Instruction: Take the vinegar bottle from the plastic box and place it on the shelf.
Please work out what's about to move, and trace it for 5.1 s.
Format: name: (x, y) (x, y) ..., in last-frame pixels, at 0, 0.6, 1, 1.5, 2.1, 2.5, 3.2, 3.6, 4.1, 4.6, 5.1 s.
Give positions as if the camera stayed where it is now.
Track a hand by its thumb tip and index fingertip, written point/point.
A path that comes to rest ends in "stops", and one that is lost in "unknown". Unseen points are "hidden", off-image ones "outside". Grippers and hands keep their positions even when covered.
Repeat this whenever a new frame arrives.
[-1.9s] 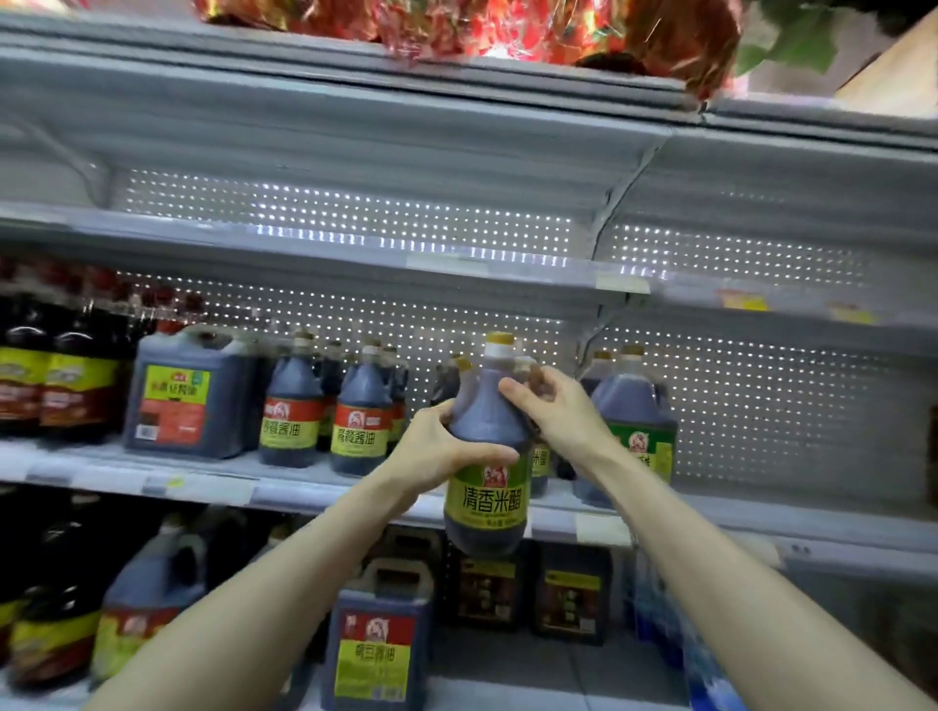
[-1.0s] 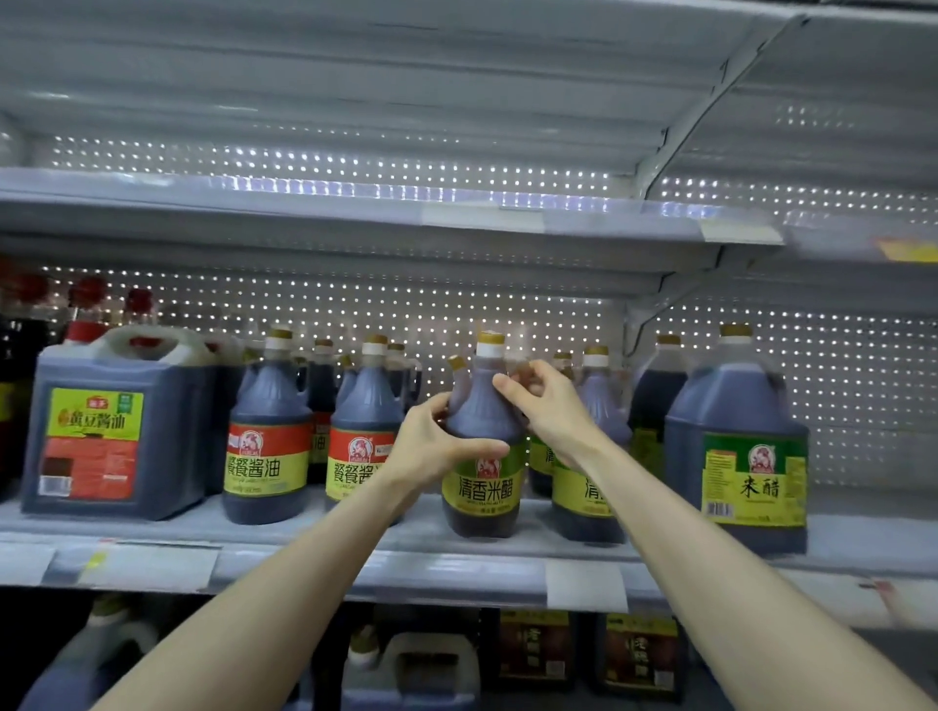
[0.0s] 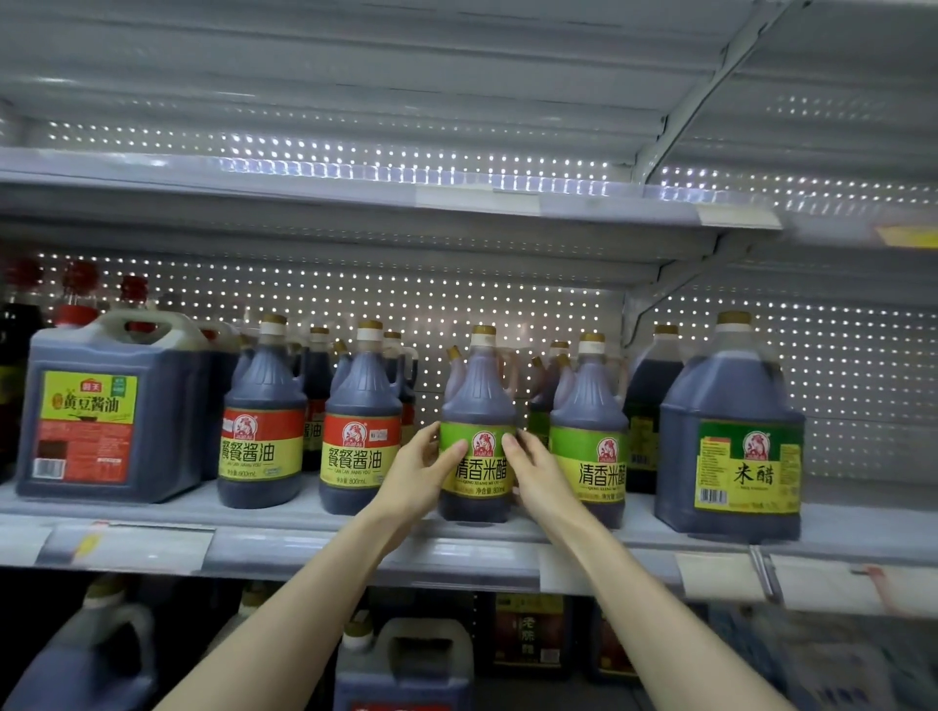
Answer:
left hand: (465, 441)/(458, 421) (466, 442)/(473, 429) (471, 445)/(466, 426) (469, 450)/(459, 423) (469, 450)/(460, 423) (469, 450)/(467, 425) (468, 451)/(462, 427) (468, 451)/(466, 427) (473, 434)/(447, 402) (545, 549)/(507, 492) outside
right hand: (503, 431)/(498, 420) (500, 432)/(494, 418) (504, 433)/(501, 416) (504, 432)/(497, 424) (503, 432)/(494, 423) (505, 434)/(496, 424) (505, 434)/(500, 421) (503, 434)/(499, 424) (518, 427)/(532, 408) (604, 517)/(599, 490) outside

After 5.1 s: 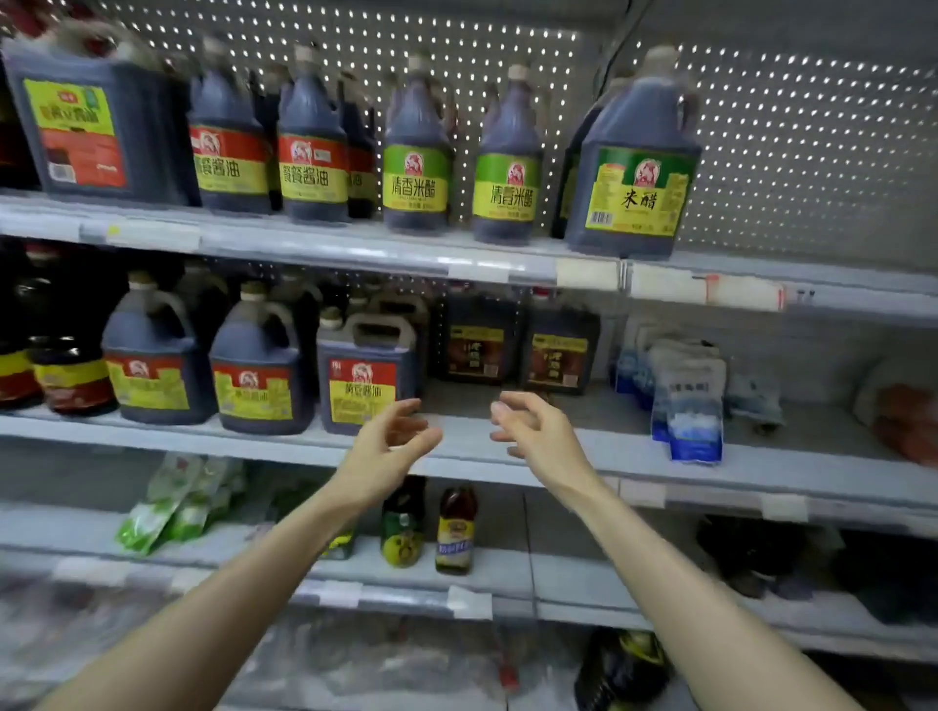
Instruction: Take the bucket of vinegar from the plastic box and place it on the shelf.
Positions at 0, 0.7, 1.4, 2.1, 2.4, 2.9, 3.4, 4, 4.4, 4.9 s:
dark vinegar jug with red cap: hidden outside outside outside outside (503, 550) (496, 386) (524, 388) (565, 388) (514, 387)
left hand: (436, 428)/(424, 399) outside/(408, 701) outside outside outside (482, 572)/(458, 492) (477, 393)/(456, 329) (506, 396)/(486, 345) (549, 393)/(522, 363) (496, 392)/(484, 365)
right hand: (492, 404)/(493, 393) outside outside outside outside (502, 483)/(529, 504) (504, 307)/(526, 319) (532, 333)/(541, 335) (569, 340)/(575, 333) (513, 338)/(521, 335)

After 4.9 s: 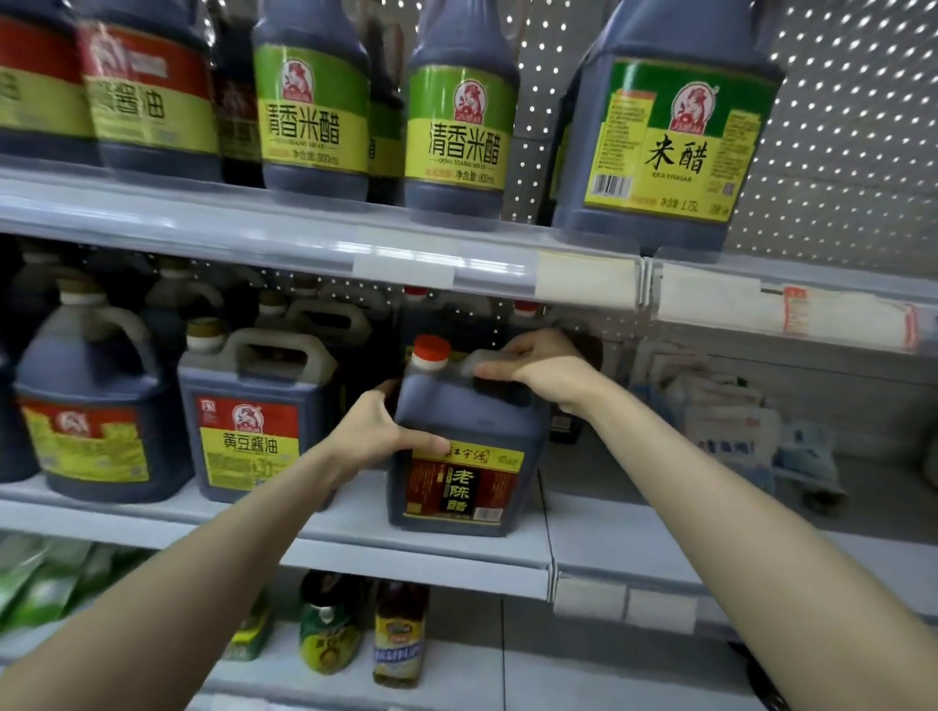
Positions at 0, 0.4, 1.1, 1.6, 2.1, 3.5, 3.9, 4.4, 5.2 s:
dark vinegar jug with red cap: (469, 444) (437, 438) (437, 438) (435, 429) (434, 412) (435, 391) stops
left hand: (442, 449)/(429, 405) (413, 436)/(403, 406) (400, 453)/(383, 399) (399, 444)/(387, 404) (400, 421)/(372, 375) (390, 396)/(372, 369) (391, 394)/(373, 367) (389, 414)/(372, 384) outside
right hand: (470, 368)/(484, 363) (432, 356)/(454, 350) (459, 417)/(510, 401) (456, 417)/(497, 397) (453, 399)/(502, 372) (469, 390)/(488, 376) (468, 386)/(488, 373) (468, 413)/(490, 390) outside/(444, 705)

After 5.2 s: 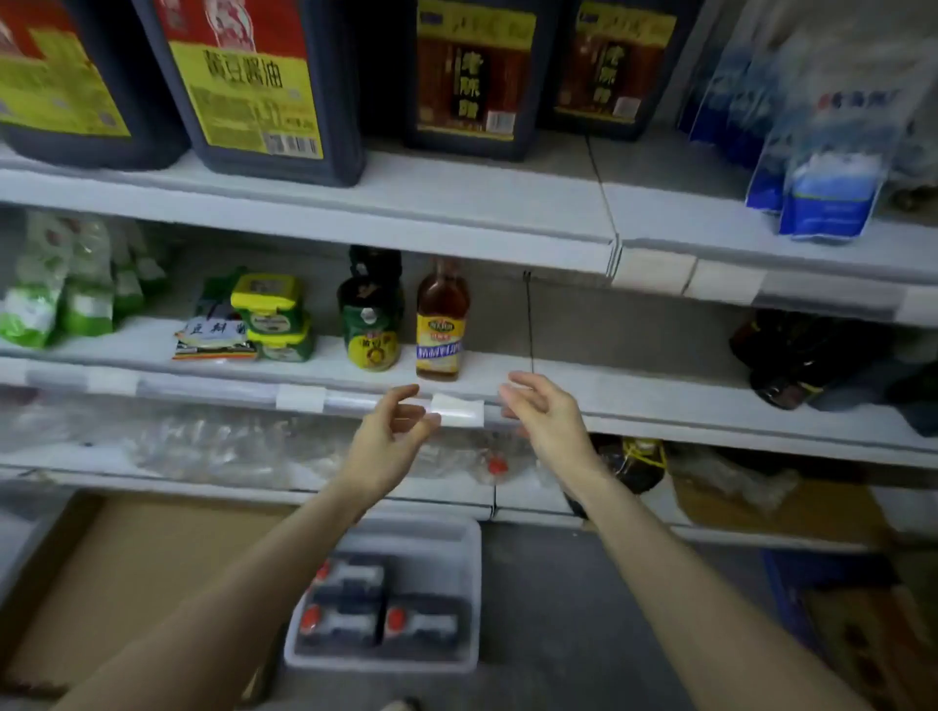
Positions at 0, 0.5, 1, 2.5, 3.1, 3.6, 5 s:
dark vinegar jug with red cap: (422, 623) (422, 623) (422, 623) (533, 425) (731, 63) (704, 59) (649, 96)
left hand: (435, 415)/(424, 387) (396, 602)/(391, 585) (387, 619)/(382, 610) (490, 467)/(477, 342) (700, 44)/outside (667, 71)/outside (596, 110)/(564, 32)
right hand: (500, 389)/(501, 374) (441, 581)/(444, 572) (420, 622)/(426, 611) (538, 387)/(576, 388) outside outside (698, 71)/(732, 27)

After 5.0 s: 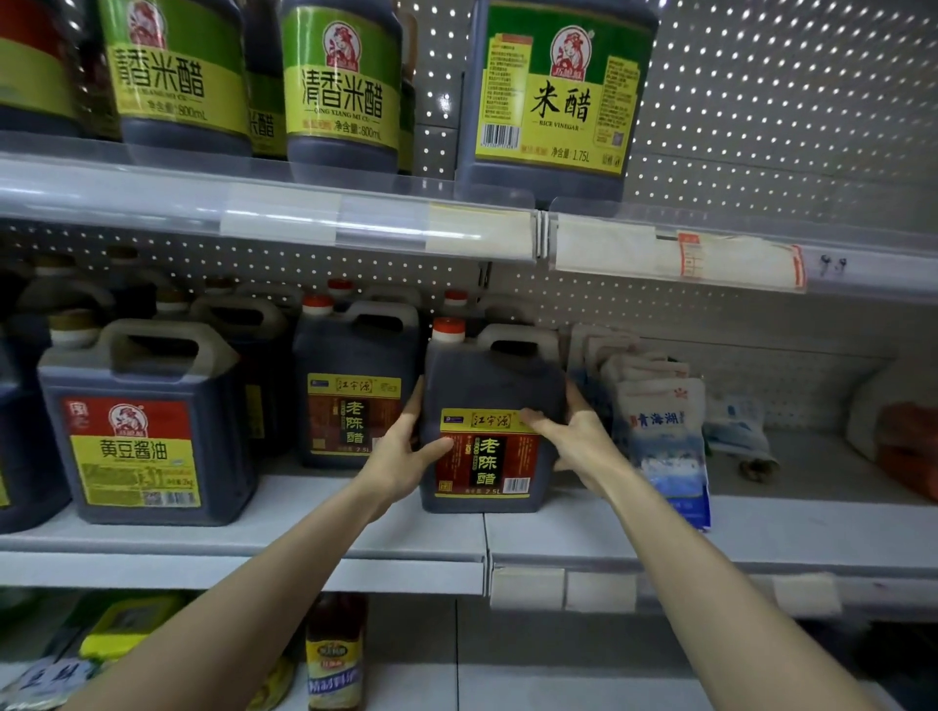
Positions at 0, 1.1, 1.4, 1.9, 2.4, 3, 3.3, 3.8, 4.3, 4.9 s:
dark vinegar jug with red cap: (491, 422) (493, 399) (492, 395) (490, 391) (490, 392) (491, 390) (491, 390) (503, 376) stops
left hand: (448, 437)/(420, 381) (459, 409)/(435, 358) (458, 406)/(435, 358) (457, 401)/(434, 361) (448, 370)/(431, 356) (450, 368)/(432, 354) (454, 373)/(433, 361) (423, 423)/(406, 396) (240, 617)/(235, 570) outside
right hand: (521, 407)/(545, 371) (518, 383)/(544, 351) (517, 380)/(540, 349) (516, 380)/(536, 350) (539, 365)/(539, 367) (538, 366)/(536, 368) (536, 371)/(535, 373) (496, 404)/(518, 395) (338, 578)/(368, 543) outside

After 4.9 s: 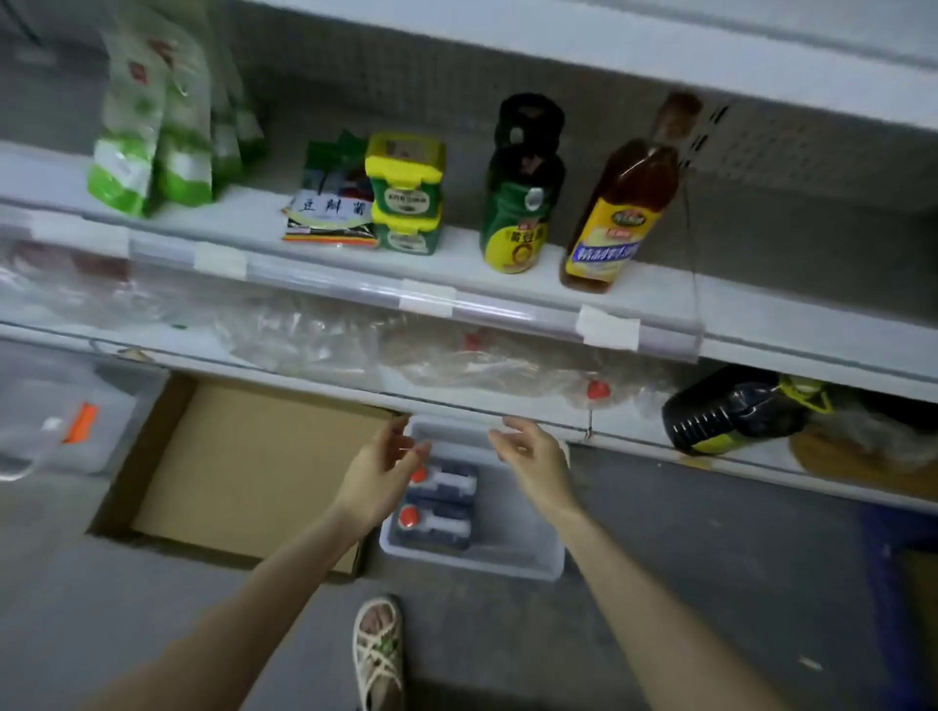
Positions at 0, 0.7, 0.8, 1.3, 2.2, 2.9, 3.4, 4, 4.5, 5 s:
dark vinegar jug with red cap: (443, 482) (443, 482) (443, 482) (437, 481) (630, 331) hidden outside outside outside outside
left hand: (423, 445)/(414, 422) (402, 486)/(393, 482) (404, 485)/(392, 486) (402, 490)/(394, 482) (576, 381)/(565, 211) unknown
right hand: (490, 435)/(497, 421) (438, 478)/(448, 470) (433, 481)/(442, 476) (435, 477)/(442, 478) (659, 278)/(702, 300) unknown

